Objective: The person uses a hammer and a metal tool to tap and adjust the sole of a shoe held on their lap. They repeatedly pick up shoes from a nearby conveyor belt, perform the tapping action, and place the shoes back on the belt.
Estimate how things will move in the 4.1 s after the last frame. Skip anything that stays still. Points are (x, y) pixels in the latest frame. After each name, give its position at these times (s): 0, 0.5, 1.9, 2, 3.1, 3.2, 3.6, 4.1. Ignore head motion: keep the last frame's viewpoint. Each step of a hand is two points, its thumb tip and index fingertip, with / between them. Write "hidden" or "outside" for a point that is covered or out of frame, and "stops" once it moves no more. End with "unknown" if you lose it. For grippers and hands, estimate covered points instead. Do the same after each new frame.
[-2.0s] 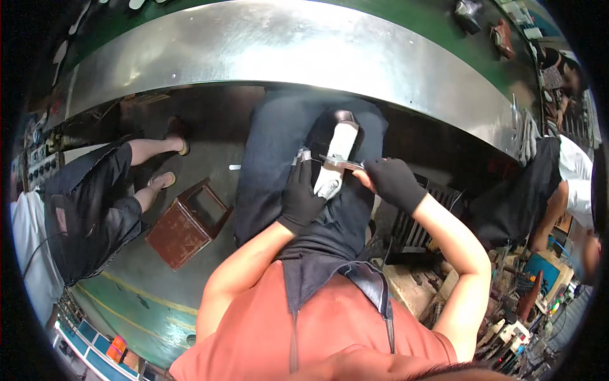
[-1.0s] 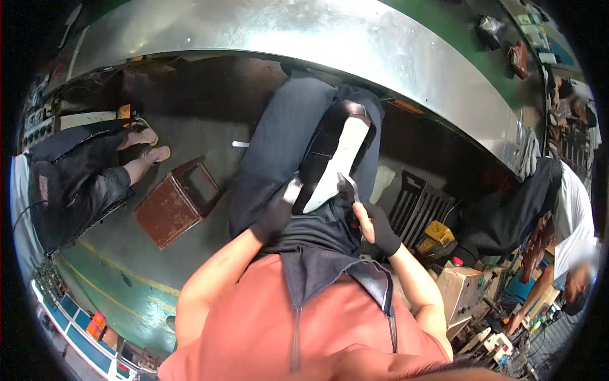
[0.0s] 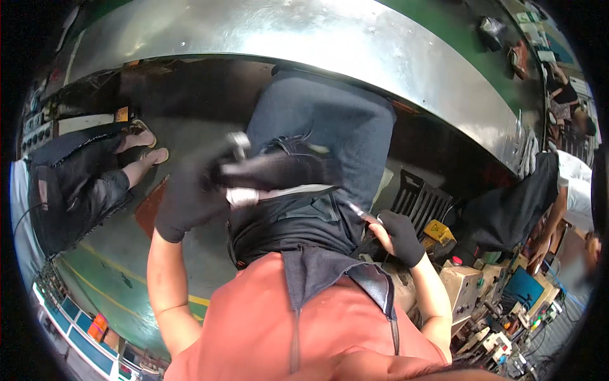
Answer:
metal lasting pliers with hammer head: (362, 213) (348, 185) (351, 158) (354, 158) (361, 157) (362, 168) (362, 190) (351, 183)
black leather shoe with white insole: (278, 175) (353, 144) (354, 139) (356, 138) (352, 145) (351, 148) (382, 108) outside
left hand: (271, 196)/(260, 138) (327, 187)/(311, 147) (330, 140)/(326, 119) (332, 142)/(326, 119) (341, 167)/(330, 120) (338, 173)/(324, 121) (359, 108)/(351, 79) (353, 152)/(357, 139)
right hand: (369, 226)/(377, 225) (362, 201)/(367, 201) (358, 173)/(369, 174) (362, 174)/(372, 175) (367, 179)/(368, 185) (364, 180)/(364, 187) (360, 200)/(344, 215) (356, 194)/(341, 208)

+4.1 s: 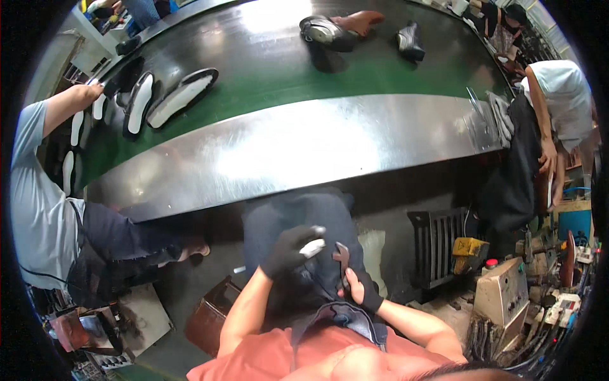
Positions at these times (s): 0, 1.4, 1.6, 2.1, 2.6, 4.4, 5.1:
metal lasting pliers with hammer head: (342, 263) (345, 257) (352, 263) (315, 247) (307, 259) (334, 254) (338, 274)
black leather shoe with white insole: (183, 97) (230, 189) (283, 252) (298, 249) (276, 256) (310, 241) (310, 252)
left hand: (319, 246)/(320, 233) (182, 182)/(186, 160) (288, 244)/(280, 214) (275, 199)/(313, 211) (270, 244)/(301, 234) (304, 240)/(284, 226) (299, 276)/(304, 272)
right hand: (348, 270)/(342, 285) (351, 265)/(337, 270) (359, 267)/(345, 283) (323, 261)/(310, 268) (312, 276)/(305, 268) (339, 251)/(347, 260) (347, 285)/(355, 292)

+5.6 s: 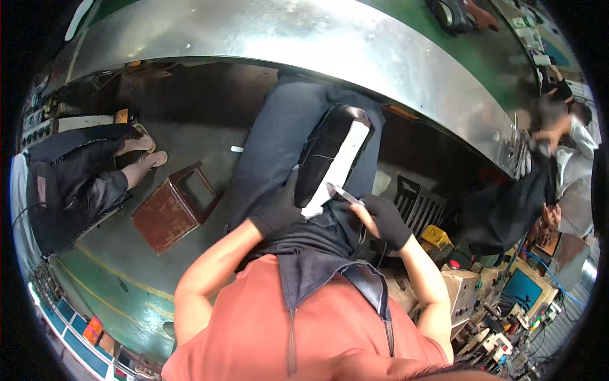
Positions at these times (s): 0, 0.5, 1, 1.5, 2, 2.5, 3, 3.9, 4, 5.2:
metal lasting pliers with hammer head: (344, 195) (359, 205) (337, 179) (342, 172) (347, 164) (315, 191) (368, 161) (350, 197) (352, 194) (353, 188)
black leather shoe with white insole: (334, 160) (336, 151) (336, 144) (324, 137) (339, 145) (338, 138) (340, 147) outside stops
left hand: (314, 211)/(300, 166) (324, 176)/(311, 142) (320, 184)/(315, 147) (305, 158)/(301, 136) (314, 131)/(326, 133) (334, 161)/(325, 120) (336, 152)/(331, 125) (380, 169)/(392, 155) (369, 166)/(376, 150) outside
right hand: (353, 211)/(361, 211) (366, 221)/(366, 228) (351, 186)/(364, 174) (322, 227)/(330, 211) (360, 181)/(371, 184) (345, 205)/(363, 194) (377, 190)/(377, 198) (359, 202)/(339, 216) (359, 204)/(339, 219) (359, 199)/(334, 211)

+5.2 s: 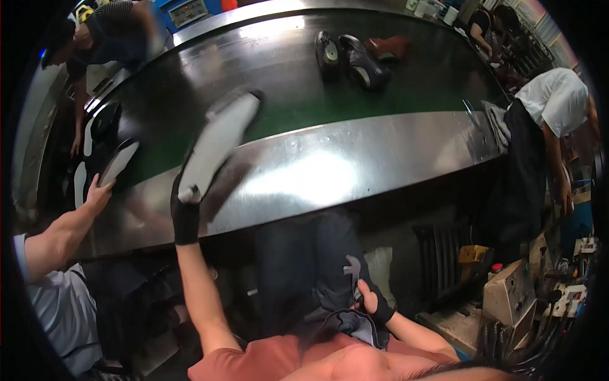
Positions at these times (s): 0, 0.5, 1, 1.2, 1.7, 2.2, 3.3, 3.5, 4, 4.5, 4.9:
metal lasting pliers with hammer head: (354, 274) (358, 273) (332, 264) (324, 259) (327, 269) (349, 344) (342, 321) (333, 265) (336, 273) (347, 269) (338, 290)
black leather shoe with white insole: (219, 145) (317, 260) (320, 261) (318, 259) (316, 266) (321, 313) (320, 295) (323, 268) (336, 257) (334, 253) (329, 265)
left hand: (183, 186)/(186, 171) (327, 249)/(324, 235) (308, 225)/(327, 224) (306, 224)/(321, 228) (298, 245)/(320, 243) (280, 316)/(326, 299) (269, 280)/(308, 265) (312, 269)/(302, 253) (335, 286)/(308, 269) (319, 266)/(298, 250) (329, 310)/(300, 290)
right hand: (361, 281)/(349, 298) (368, 289)/(364, 302) (344, 271)/(326, 289) (330, 275)/(330, 282) (334, 283)/(323, 294) (352, 339)/(347, 333) (343, 330)/(345, 323) (343, 271)/(335, 288) (348, 280)/(364, 275) (357, 274)/(369, 270) (350, 296)/(355, 294)

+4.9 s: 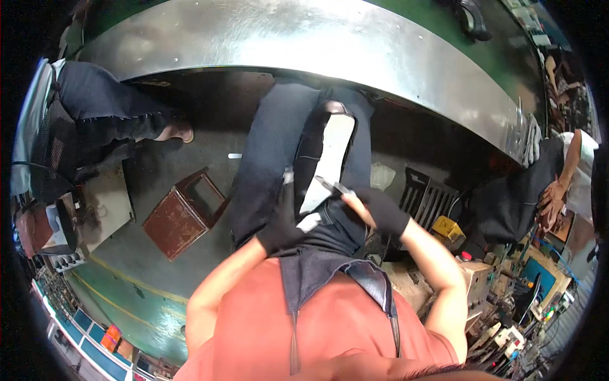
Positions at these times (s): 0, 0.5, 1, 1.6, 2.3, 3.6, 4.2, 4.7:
metal lasting pliers with hammer head: (334, 188) (308, 255) (316, 222) (343, 155) (347, 163) (319, 187) (313, 185) (323, 185)
black leather shoe with white insole: (326, 158) (338, 156) (331, 157) (326, 156) (312, 155) (324, 147) (306, 133) (316, 141)
left hand: (313, 208)/(289, 172) (327, 197)/(309, 166) (321, 216)/(298, 167) (338, 173)/(310, 129) (315, 135)/(293, 110) (321, 200)/(294, 163) (307, 167)/(290, 141) (297, 141)/(318, 137)
right hand: (346, 199)/(349, 200) (326, 265)/(340, 241) (330, 236)/(347, 220) (360, 168)/(374, 167) (365, 173)/(387, 169) (331, 198)/(350, 198) (330, 199)/(342, 191) (338, 196)/(348, 195)

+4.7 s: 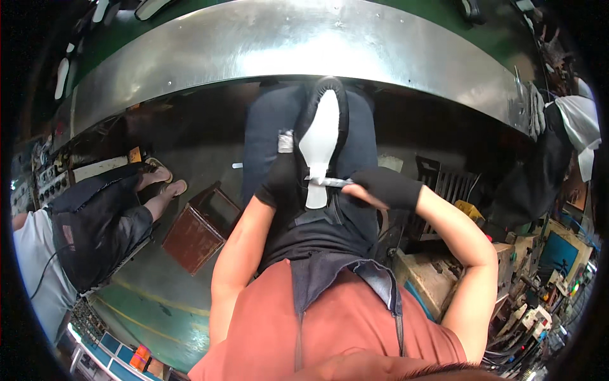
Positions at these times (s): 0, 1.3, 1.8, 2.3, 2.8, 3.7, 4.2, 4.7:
metal lasting pliers with hammer head: (331, 182) (356, 180) (342, 163) (316, 194) (366, 173) (364, 178) (360, 172) (373, 178)
black leather shoe with white insole: (322, 141) (327, 149) (323, 147) (324, 141) (329, 63) outside stops
black leather shoe with white insole: (152, 8) (152, 8) (152, 8) (152, 8) (152, 8) outside outside (350, 161)
left hand: (300, 141)/(322, 136) (332, 138)/(324, 129) (332, 175)/(319, 137) (334, 175)/(322, 126) (342, 30)/(345, 27) outside (192, 11)/(195, 2) (339, 147)/(345, 123)
right hand: (348, 192)/(358, 189) (366, 200)/(370, 203) (351, 178)/(358, 177) (338, 199)/(354, 183) (373, 181)/(357, 198) (369, 184)/(351, 191) (369, 174)/(351, 200) (375, 194)/(365, 212)

